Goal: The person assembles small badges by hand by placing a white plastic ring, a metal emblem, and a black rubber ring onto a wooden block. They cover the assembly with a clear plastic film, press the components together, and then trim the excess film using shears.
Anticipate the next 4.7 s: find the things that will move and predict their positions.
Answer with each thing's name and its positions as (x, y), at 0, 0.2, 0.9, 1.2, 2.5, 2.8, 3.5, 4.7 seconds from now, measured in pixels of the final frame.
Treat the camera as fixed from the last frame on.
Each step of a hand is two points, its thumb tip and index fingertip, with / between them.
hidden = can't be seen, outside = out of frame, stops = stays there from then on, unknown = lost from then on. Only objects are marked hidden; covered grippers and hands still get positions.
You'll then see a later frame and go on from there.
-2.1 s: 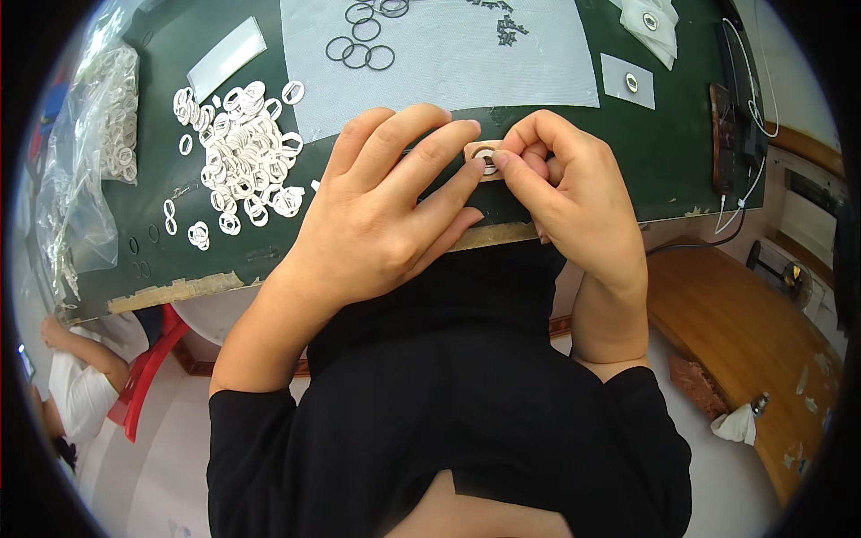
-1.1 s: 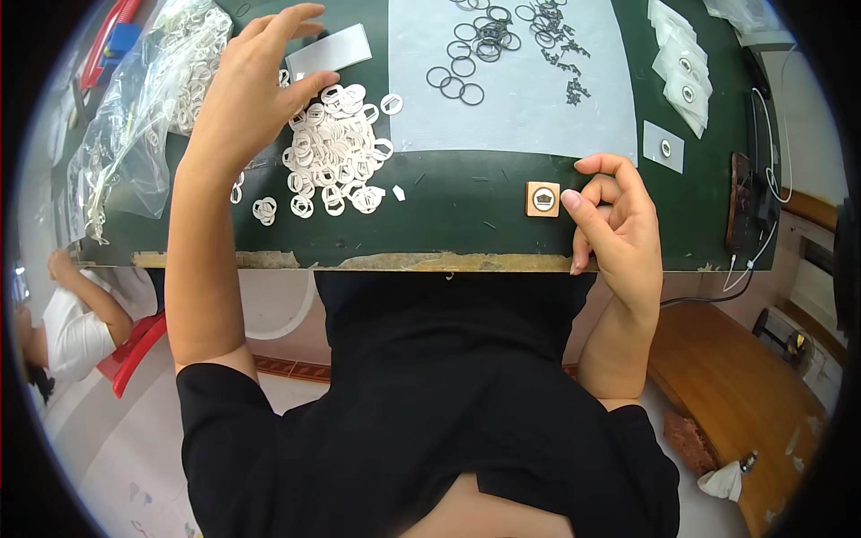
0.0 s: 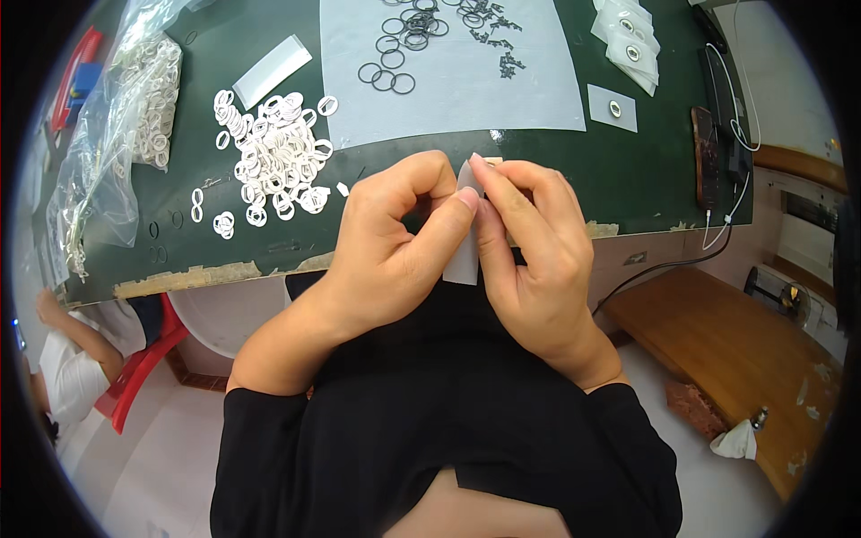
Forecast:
clear plastic film with backing: (464, 229) (471, 234) (502, 210) (498, 226) (485, 175) (486, 173) (492, 183) (647, 136)
left hand: (470, 195)/(439, 221) (474, 204)/(446, 228) (443, 200)/(438, 186) (489, 291)/(445, 222) (461, 176)/(434, 186) (464, 173)/(435, 180) (469, 187)/(443, 199) (426, 174)/(424, 133)
right hand: (481, 207)/(479, 156) (483, 213)/(480, 168) (549, 203)/(541, 212) (578, 225)/(565, 234) (497, 172)/(523, 184) (485, 174)/(525, 181) (522, 170)/(532, 182) (469, 14)/(480, 10)

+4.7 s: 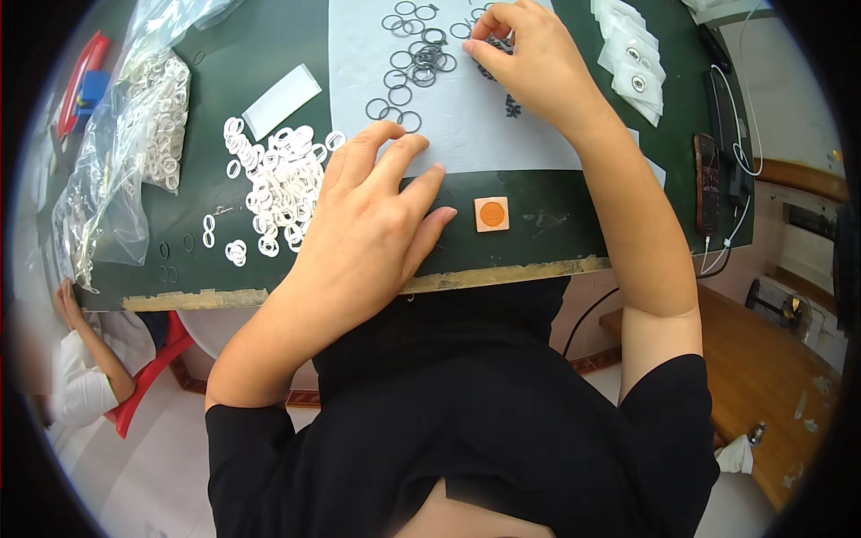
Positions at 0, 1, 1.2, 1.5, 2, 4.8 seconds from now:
black rubber ring: hidden (525, 135) (523, 164) (488, 212) stops
left hand: (432, 210)/(432, 170) (519, 132)/(512, 135) (495, 173)/(490, 154) (442, 257)/(475, 233) (449, 251)/(480, 222) (459, 243)/(489, 218)
right hand: (477, 43)/(488, 39) (550, 131)/(527, 140) (542, 168)/(532, 177) (495, 200)/(505, 218) (500, 206)/(511, 200) (501, 213)/(512, 217)

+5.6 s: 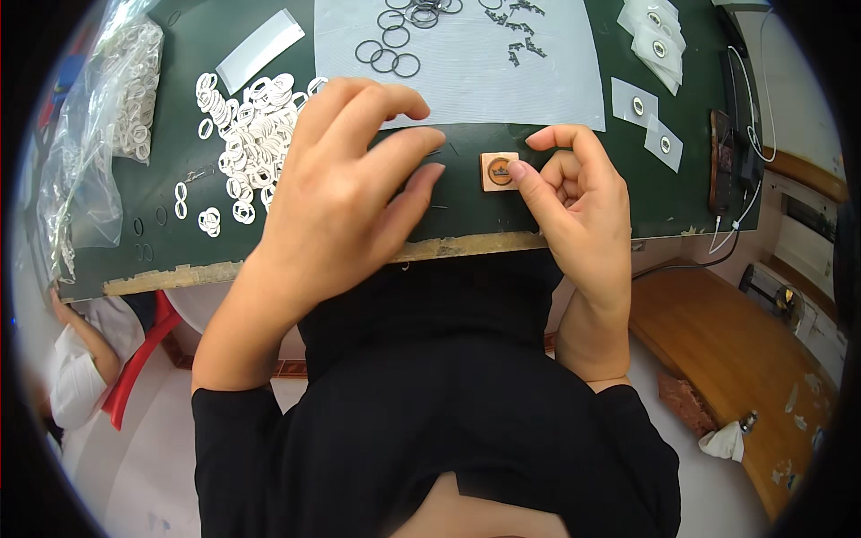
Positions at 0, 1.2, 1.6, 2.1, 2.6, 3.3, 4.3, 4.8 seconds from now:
white plastic ring insert: hidden hidden hidden hidden hidden hidden (387, 175) (460, 250)
left hand: (414, 170)/(433, 141) (464, 196)/(472, 180) (439, 197)/(467, 170) (441, 220)/(482, 185) (450, 217)/(485, 180) (315, 149)/(302, 130) (363, 186)/(354, 171) (449, 264)/(425, 259)
right hand: (512, 166)/(533, 149) (503, 203)/(514, 195) (520, 182)/(526, 189) (511, 181)/(521, 183) (512, 176)/(522, 179) (549, 164)/(555, 169) (551, 172)/(553, 178) (520, 222)/(528, 221)

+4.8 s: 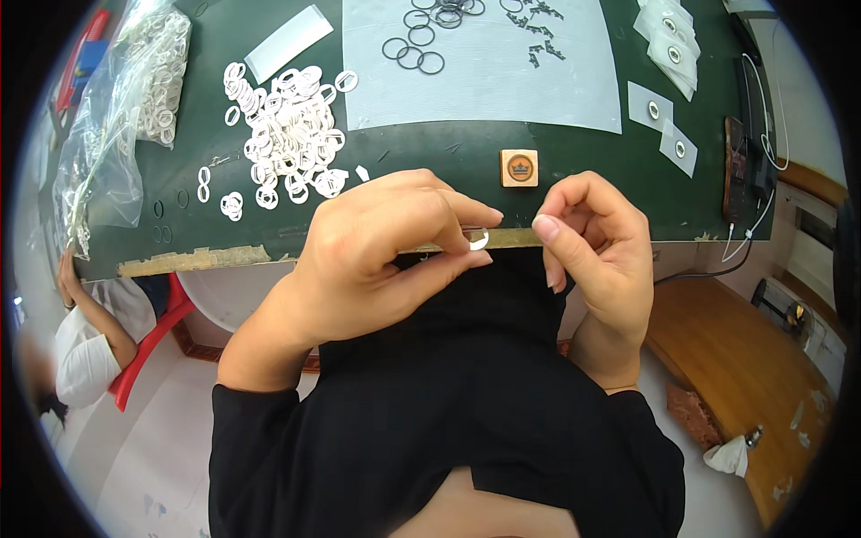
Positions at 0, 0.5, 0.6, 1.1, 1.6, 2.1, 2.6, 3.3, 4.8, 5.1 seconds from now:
white plastic ring insert: (479, 241) (499, 244) (504, 245) (508, 228) (676, 227) (712, 236) (627, 246) (582, 228) (519, 168) (519, 168)
left hand: (467, 255)/(444, 247) (524, 256)/(517, 205) (522, 255)/(521, 208) (525, 258)/(533, 180) (531, 305)/(533, 215) (518, 275)/(516, 215) (553, 297)/(571, 179) (532, 238)/(568, 153) (469, 209)/(498, 179) (473, 205)/(508, 174)
right hand: (539, 216)/(546, 217) (527, 233)/(525, 232) (520, 230)/(518, 231) (523, 219)/(518, 229) (679, 223)/(653, 232) (714, 235)/(693, 235) (635, 234)/(611, 238) (593, 206)/(557, 202) (535, 167)/(540, 175) (534, 168)/(542, 174)

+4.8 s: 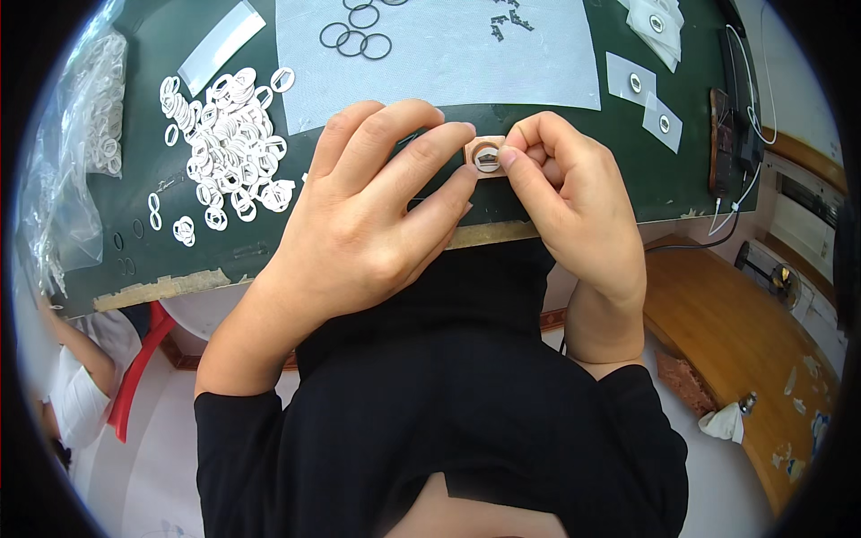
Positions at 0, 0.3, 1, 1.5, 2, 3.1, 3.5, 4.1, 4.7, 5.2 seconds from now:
clear plastic film with backing: hidden hidden (214, 46) (227, 43) (385, 108) (468, 277) (467, 274) (575, 237) (541, 313) (497, 279)
left hand: (435, 205)/(464, 171) (438, 200)/(474, 163) (380, 147)/(389, 81) (228, 39)/(207, 43) (361, 72)/(331, 97) (474, 238)/(437, 269) (475, 240)/(439, 269) (460, 218)/(479, 166) (486, 304)/(482, 270) (443, 248)/(424, 234)
right hand: (506, 152)/(512, 159) (504, 153)/(513, 158) (504, 152)/(521, 118) (516, 145)/(526, 126) (532, 153)/(548, 111) (485, 238)/(480, 197) (494, 242)/(491, 221) (564, 196)/(573, 191) (488, 281)/(491, 265) (517, 245)/(520, 240)

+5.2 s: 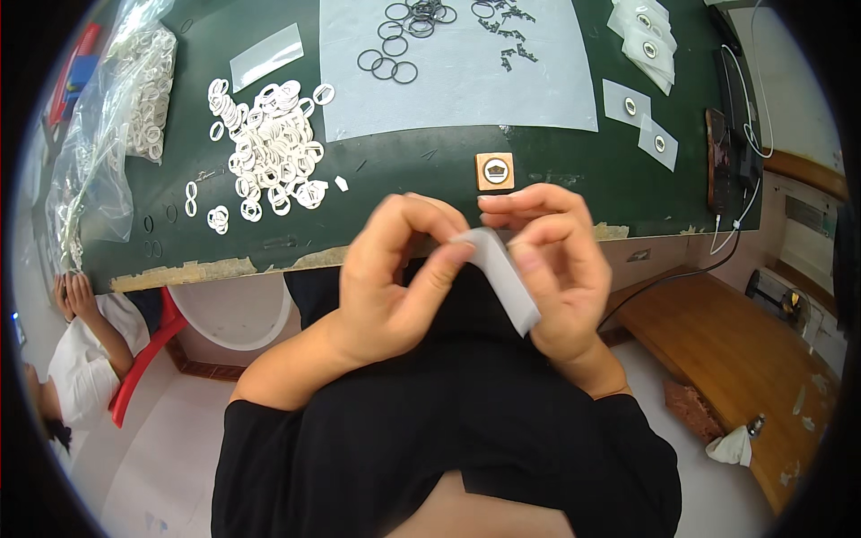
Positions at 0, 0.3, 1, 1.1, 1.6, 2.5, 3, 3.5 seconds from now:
clear plastic film with backing: (500, 274) (493, 246) (496, 215) (501, 195) (494, 177) stops
left hand: (454, 248)/(438, 234) (419, 223)/(399, 208) (483, 204)/(453, 219) (477, 181)/(451, 194) (464, 172)/(441, 184) (469, 170)/(442, 183) (475, 170)/(444, 181) unknown
right hand: (519, 249)/(522, 244) (584, 258)/(575, 272) (561, 219)/(564, 221) (536, 191)/(551, 198) (520, 171)/(540, 187) (502, 173)/(538, 181) (499, 164)/(536, 178) (494, 167)/(536, 177)

